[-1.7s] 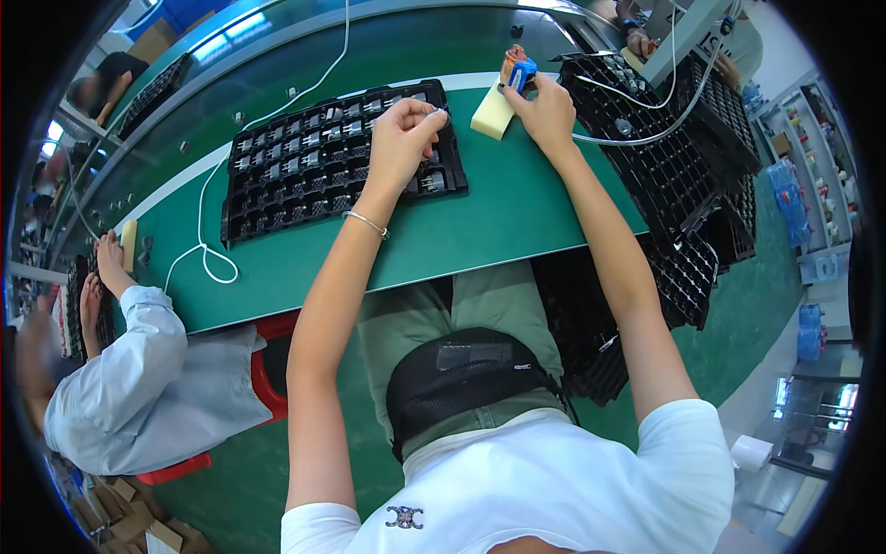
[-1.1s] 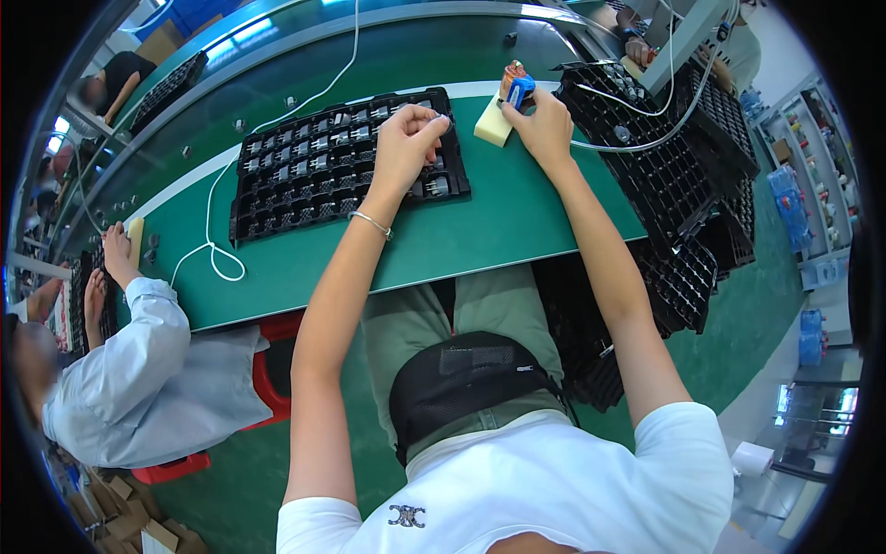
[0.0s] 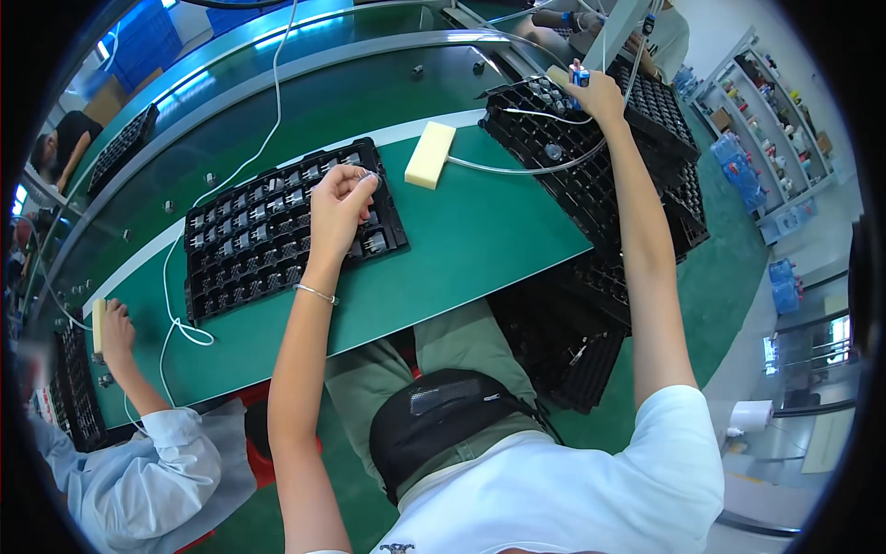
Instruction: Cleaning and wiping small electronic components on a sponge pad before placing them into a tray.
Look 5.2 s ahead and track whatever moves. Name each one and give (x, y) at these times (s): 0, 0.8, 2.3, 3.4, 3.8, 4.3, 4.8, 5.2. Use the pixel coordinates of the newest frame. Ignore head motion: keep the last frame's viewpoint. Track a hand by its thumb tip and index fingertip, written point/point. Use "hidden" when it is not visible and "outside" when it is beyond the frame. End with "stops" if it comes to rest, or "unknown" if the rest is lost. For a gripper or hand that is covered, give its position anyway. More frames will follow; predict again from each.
blue and orange clamp tool with cable: (579, 76) (484, 104) (459, 134) (448, 126) (443, 128) stops
left hand: (373, 178)/(370, 180) (375, 182)/(374, 155) (354, 199)/(320, 213) (364, 178)/(346, 181) (365, 181)/(349, 181) (368, 183)/(356, 183) stops
right hand: (567, 82)/(586, 83) (469, 93)/(467, 101) (443, 135)/(459, 117) (436, 142)/(450, 128) (435, 148)/(447, 132) (434, 142)/(453, 132) (429, 147)/(453, 141) (429, 148)/(450, 140)

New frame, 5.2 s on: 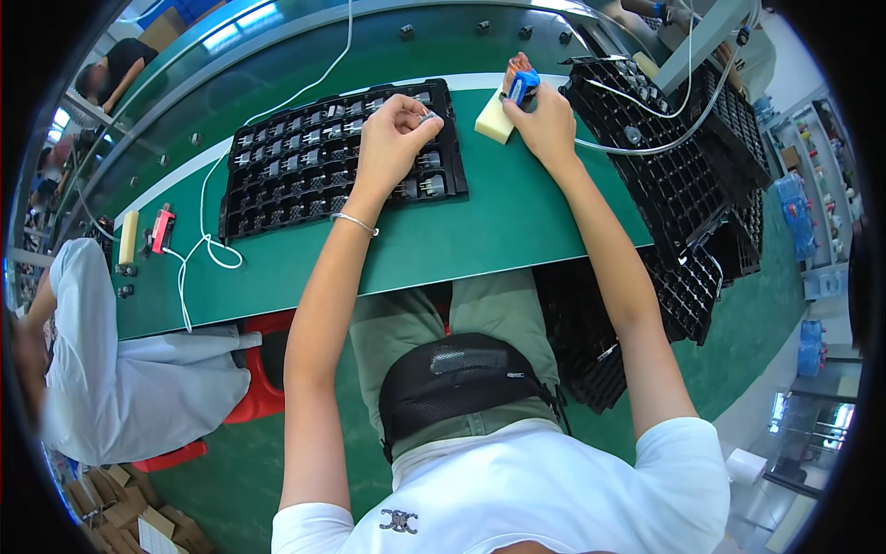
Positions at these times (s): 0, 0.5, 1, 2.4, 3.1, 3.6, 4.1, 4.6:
blue and orange clamp tool with cable: (521, 80) (565, 81) (527, 83) (516, 78) (643, 90) (661, 68) (639, 53) (491, 109)
small gray plug component: (429, 116) (431, 117) (434, 120) (430, 120) (432, 120) (432, 123) (429, 115) (458, 123)
left hand: (438, 123)/(425, 119) (442, 122)/(429, 118) (446, 125)/(430, 120) (439, 125)/(426, 122) (437, 126)/(427, 122) (437, 128)/(427, 123) (438, 125)/(433, 111) (461, 137)/(450, 123)
right hand: (506, 102)/(529, 99) (557, 80)/(556, 86) (514, 102)/(530, 87) (503, 97)/(520, 78) (622, 89)/(641, 89) (655, 82)/(669, 76) (620, 52)/(627, 57) (484, 96)/(470, 102)

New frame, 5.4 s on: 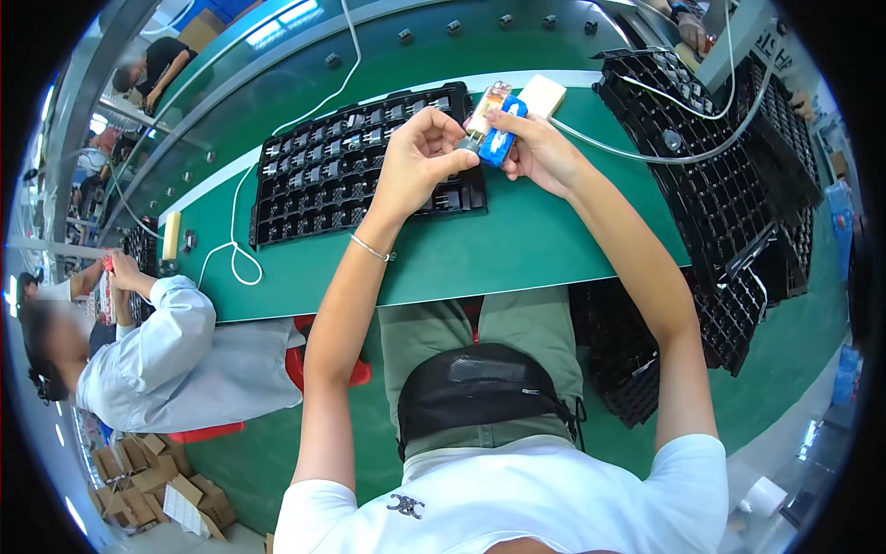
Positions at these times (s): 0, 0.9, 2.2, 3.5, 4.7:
blue and orange clamp tool with cable: (498, 122) (513, 85) (536, 81) (543, 86) (715, 77)
small gray plug component: hidden hidden (435, 82) (433, 103) (434, 104)
left hand: (479, 157)/(458, 139) (690, 134)/(684, 108) (430, 78)/(434, 74) (418, 92)/(433, 96) (419, 95)/(434, 100)
right hand: (490, 112)/(485, 130) (500, 103)/(523, 77) (517, 95)/(540, 84) (531, 103)/(555, 101) (696, 85)/(712, 80)

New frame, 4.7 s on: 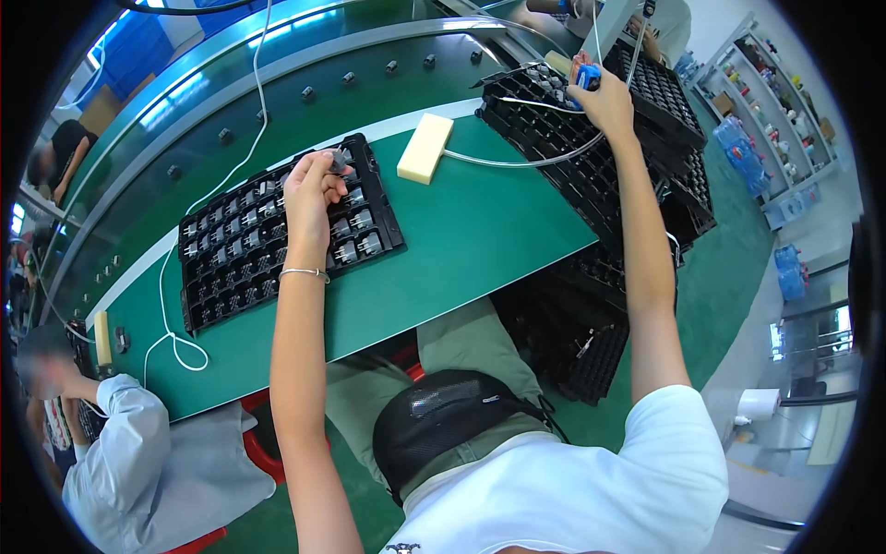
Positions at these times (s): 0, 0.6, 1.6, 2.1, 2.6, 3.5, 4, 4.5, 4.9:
blue and orange clamp tool with cable: (586, 76) (587, 93) (420, 145) (479, 111) (438, 123) (433, 120) (432, 112) (461, 132) (659, 113)
small gray plug component: (339, 161) (342, 161) (393, 165) (451, 122) hidden hidden hidden hidden hidden
left hand: (325, 154)/(338, 156) (329, 153)/(341, 155) (385, 164)/(386, 162) (393, 178)/(382, 179) (395, 185)/(386, 186) stops
right hand: (569, 88)/(584, 79) (586, 113)/(591, 97) (413, 135)/(399, 145) (463, 109)/(464, 104) (422, 140)/(436, 120) (418, 139)/(438, 126) (416, 137)/(438, 126) (451, 153)/(461, 139) (641, 104)/(643, 106)

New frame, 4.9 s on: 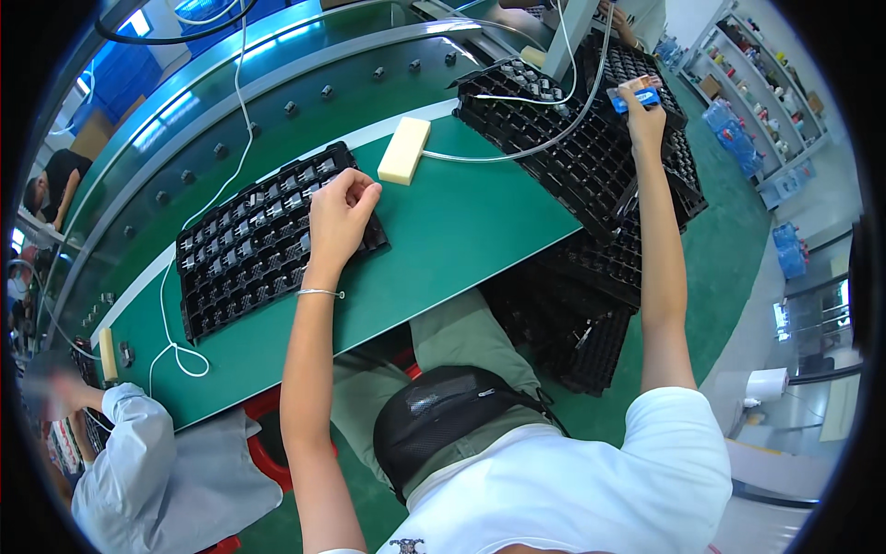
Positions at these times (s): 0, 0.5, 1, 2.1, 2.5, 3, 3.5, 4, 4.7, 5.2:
blue and orange clamp tool with cable: (634, 94) (595, 93) (632, 127) (563, 167) (418, 110) (418, 139) (414, 135) (419, 129) (421, 136) (404, 144)
left hand: (376, 187)/(368, 190) (341, 177)/(333, 179) (264, 201)/(246, 216) (274, 199)/(259, 209) (323, 206)/(293, 218) (354, 191)/(331, 201) (344, 194)/(329, 199) (347, 159)/(341, 162) (392, 156)/(388, 150) (379, 166)/(371, 160)
right hand: (615, 87)/(618, 90) (582, 92)/(594, 96) (618, 114)/(623, 110) (532, 172)/(537, 149) (392, 129)/(396, 110) (403, 148)/(401, 127) (398, 144)/(395, 125) (407, 129)/(406, 121) (419, 119)/(404, 131) (397, 135)/(390, 148)

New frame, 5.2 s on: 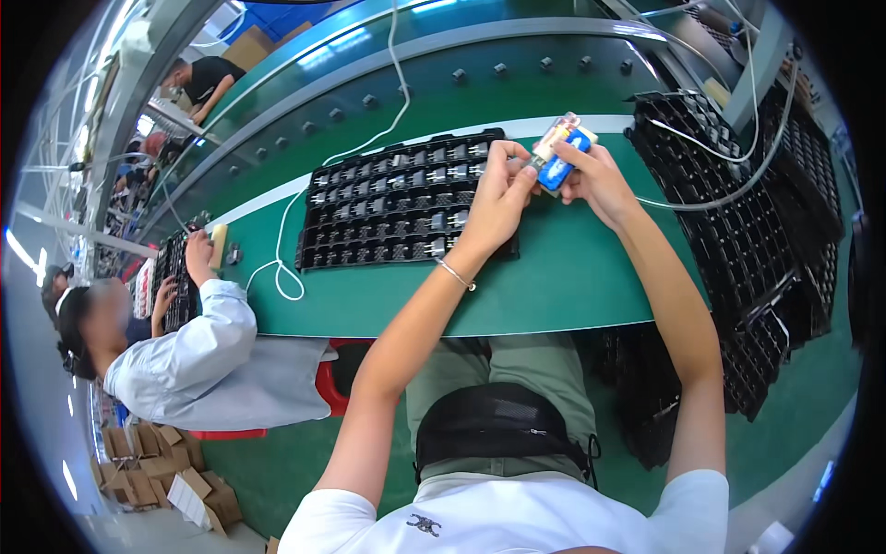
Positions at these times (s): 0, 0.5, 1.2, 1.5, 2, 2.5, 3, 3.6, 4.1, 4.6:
blue and orange clamp tool with cable: (563, 152) (583, 127) (577, 134) (575, 132) (574, 131) (587, 95) (540, 69) (568, 155) (598, 129) (584, 130)
small gray plug component: (536, 163) (550, 138) hidden hidden hidden (555, 108) (530, 95) (486, 108) stops
small gray plug component: hidden hidden hidden hidden (481, 131) (488, 145) (504, 143) (536, 170) (570, 136) hidden
left hand: (532, 169)/(525, 159) (521, 154)/(508, 153) (455, 196)/(430, 210) (445, 211)/(415, 225) (491, 140)/(478, 130) (484, 138)/(488, 144) (505, 144)/(504, 143) (543, 182)/(524, 170) (483, 212)/(444, 205) (463, 195)/(442, 190)
right hand: (558, 141)/(548, 151) (579, 127)/(570, 130) (564, 149)/(579, 131) (563, 147)/(577, 130) (564, 147)/(576, 125) (570, 95)/(577, 91) (531, 80)/(543, 71) (561, 156)/(544, 146) (578, 132)/(583, 121) (569, 147)/(587, 132)

